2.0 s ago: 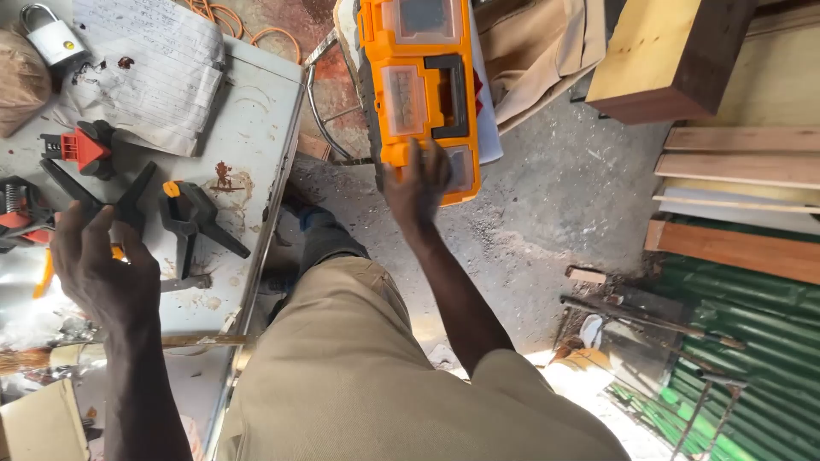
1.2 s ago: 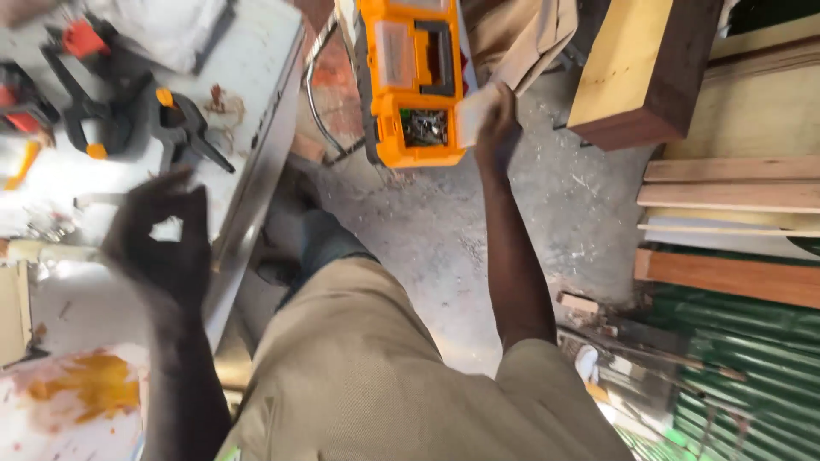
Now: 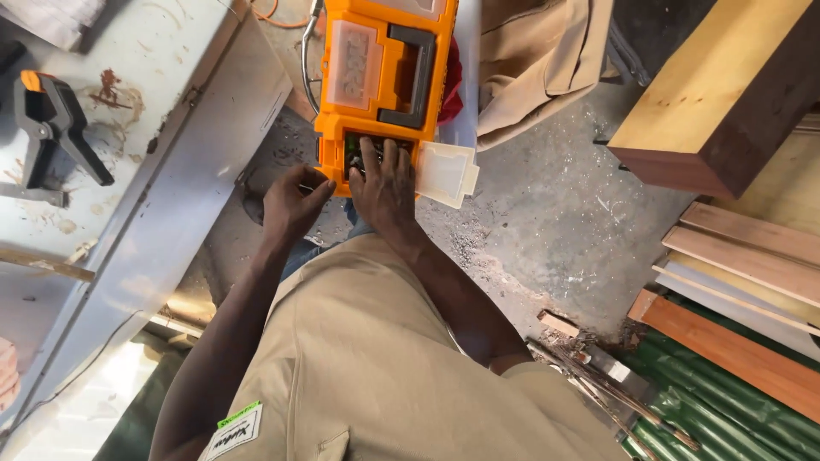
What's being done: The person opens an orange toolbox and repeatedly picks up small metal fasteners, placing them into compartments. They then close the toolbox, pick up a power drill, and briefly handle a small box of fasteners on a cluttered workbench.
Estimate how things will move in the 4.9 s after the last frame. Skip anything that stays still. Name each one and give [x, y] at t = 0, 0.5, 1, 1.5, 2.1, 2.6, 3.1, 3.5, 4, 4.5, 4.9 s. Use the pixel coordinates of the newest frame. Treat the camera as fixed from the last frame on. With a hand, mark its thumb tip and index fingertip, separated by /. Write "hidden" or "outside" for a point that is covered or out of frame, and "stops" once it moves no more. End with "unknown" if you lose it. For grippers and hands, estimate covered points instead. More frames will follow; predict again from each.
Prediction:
handful of metal fasteners: [374, 154] [365, 160] [362, 156] [392, 141] [272, 148] outside hidden hidden hidden hidden hidden
small green plastic piece: [355, 160] [355, 160] [355, 160] [355, 160] [355, 160] [355, 160] [355, 160] [355, 160] [341, 141] hidden hidden
left hand: [340, 184]/[327, 182] [338, 185]/[328, 178] [332, 182]/[325, 176] [338, 167]/[339, 164] [251, 145]/[287, 150] outside outside outside [302, 170]/[305, 161] [331, 128]/[327, 125] [253, 141]/[259, 141]
right hand: [352, 168]/[365, 136] [348, 161]/[359, 140] [355, 152]/[354, 138] [383, 132]/[384, 123] [229, 135]/[226, 149] outside outside [205, 192]/[215, 196] [323, 163]/[351, 170] [320, 166]/[347, 164] [320, 167]/[348, 156]

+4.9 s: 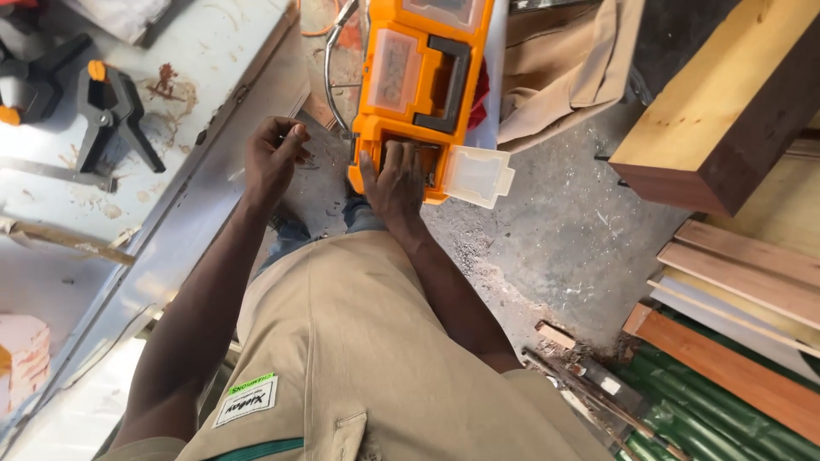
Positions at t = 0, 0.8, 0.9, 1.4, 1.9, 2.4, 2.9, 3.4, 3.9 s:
handful of metal fasteners: hidden [398, 164] [405, 163] [365, 163] [312, 163] hidden hidden hidden hidden
left hand: [301, 126]/[304, 128] [283, 151]/[287, 151] [277, 151]/[281, 152] [314, 155]/[318, 156] [313, 119]/[334, 127] [108, 150]/[126, 135] outside/[1, 62] unknown
right hand: [362, 154]/[385, 147] [360, 167]/[385, 180] [368, 166]/[387, 179] [397, 122]/[411, 160] [343, 93]/[337, 127] [25, 227]/[46, 193] [324, 176]/[332, 176] [398, 186]/[408, 162] [397, 185]/[398, 162]

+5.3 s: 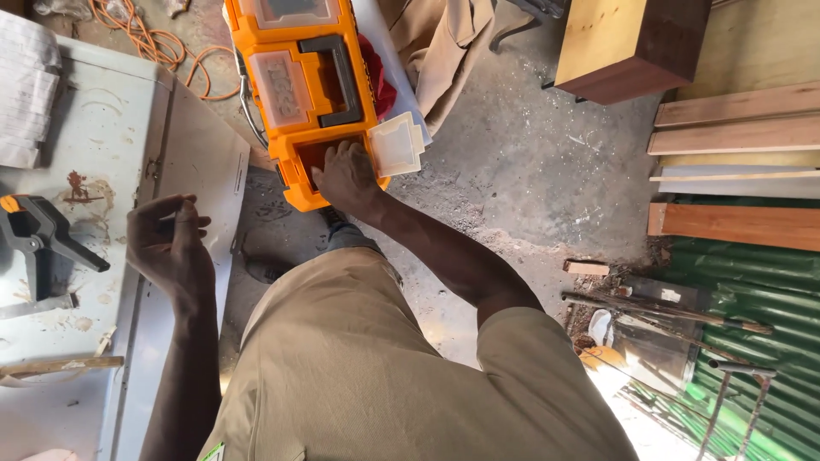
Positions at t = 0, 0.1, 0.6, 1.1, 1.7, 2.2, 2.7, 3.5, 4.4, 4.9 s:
handful of metal screws: hidden hidden hidden hidden hidden hidden [339, 168] [165, 238] hidden hidden
left hand: [186, 207]/[182, 204] [186, 205]/[183, 201] [187, 208]/[179, 203] [192, 207]/[187, 200] [193, 208]/[189, 202] [209, 206]/[202, 200] [225, 189]/[229, 185] [150, 211]/[160, 206] [32, 140]/[31, 119] unknown
right hand: [310, 173]/[337, 162] [311, 171]/[335, 165] [320, 177]/[328, 167] [312, 184]/[324, 184] [314, 183]/[331, 185] [306, 177]/[336, 186] [313, 120]/[333, 149] [184, 237]/[124, 235] [332, 170]/[331, 164] [329, 179]/[338, 170]

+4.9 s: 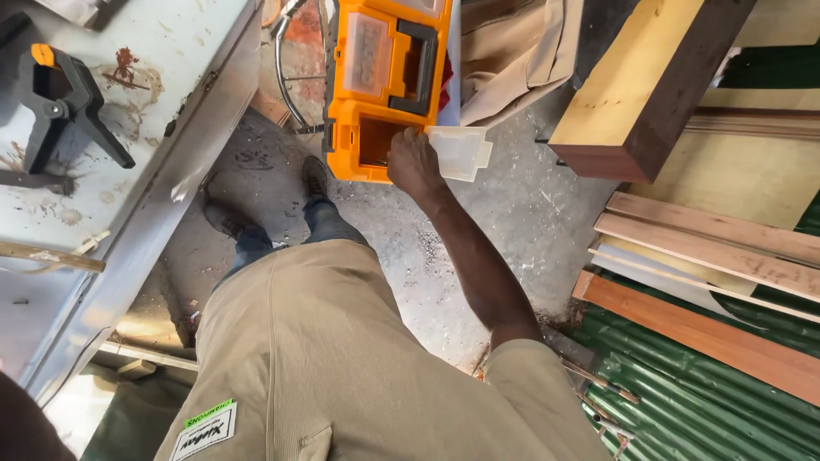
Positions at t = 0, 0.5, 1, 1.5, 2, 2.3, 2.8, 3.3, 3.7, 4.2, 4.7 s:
handful of metal screws: hidden hidden hidden hidden hidden hidden hidden hidden [404, 145] [341, 144] [297, 160]
right hand: [389, 159]/[400, 153] [390, 160]/[394, 169] [379, 164]/[381, 166] [379, 168]/[373, 149] [377, 170]/[370, 150] [379, 167]/[373, 155] [373, 159]/[377, 170] [368, 137]/[391, 166] [407, 101]/[406, 139] [372, 138]/[373, 142] [389, 159]/[404, 158]

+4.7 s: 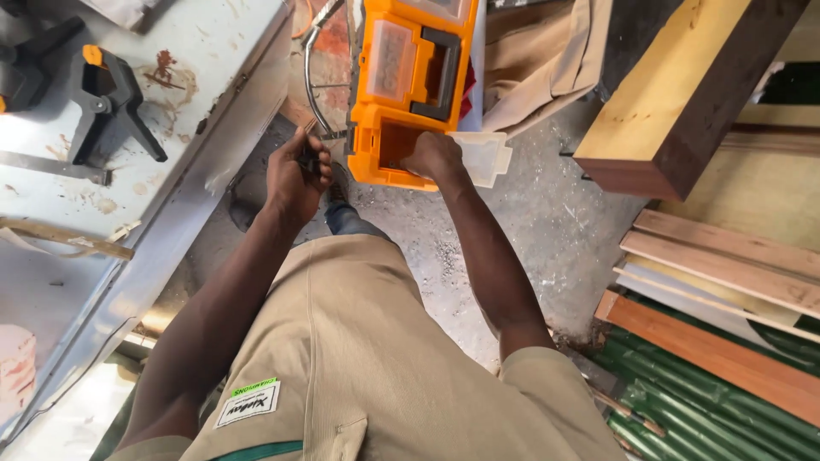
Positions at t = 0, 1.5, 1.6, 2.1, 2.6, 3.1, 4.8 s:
handful of metal screws: [309, 160] [321, 178] [344, 178] [332, 184] [321, 184] [308, 189] hidden
left hand: [300, 126]/[319, 145] [322, 150]/[340, 165] [342, 151]/[358, 167] [333, 150]/[341, 170] [318, 152]/[331, 168] [304, 155]/[319, 170] [162, 105]/[178, 125]
right hand: [401, 163]/[417, 162] [404, 151]/[395, 144] [384, 159]/[377, 152] [393, 158]/[401, 165] [385, 163]/[402, 162] [385, 164]/[403, 164] [359, 161]/[365, 155]

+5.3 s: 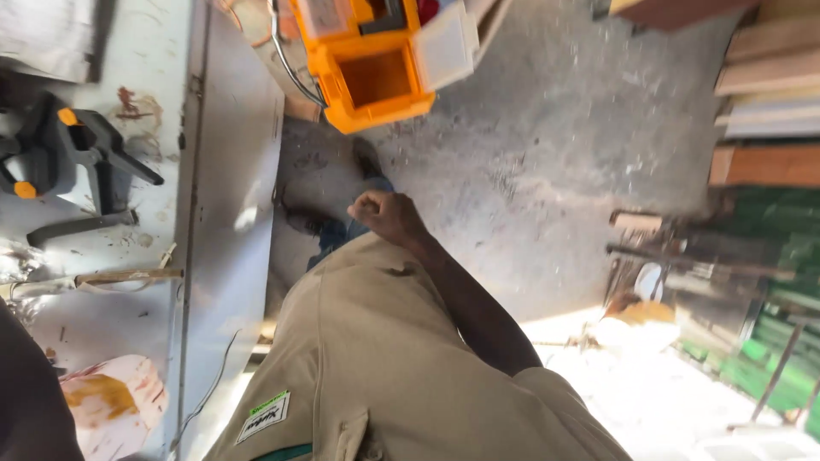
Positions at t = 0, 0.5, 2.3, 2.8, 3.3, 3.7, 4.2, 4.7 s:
translucent toolbox compartment lid: [445, 46] [445, 46] [445, 46] [445, 46] [445, 46] [454, 60] [366, 78] [369, 68]
small green plastic piece: hidden [461, 89] hidden hidden hidden [375, 184] hidden hidden
right hand: [355, 213]/[354, 210] [471, 155]/[470, 154] [477, 131]/[470, 147] [461, 161]/[460, 172] [511, 188]/[513, 198] [474, 104]/[474, 75] [344, 133]/[341, 76] [339, 70]/[360, 8]

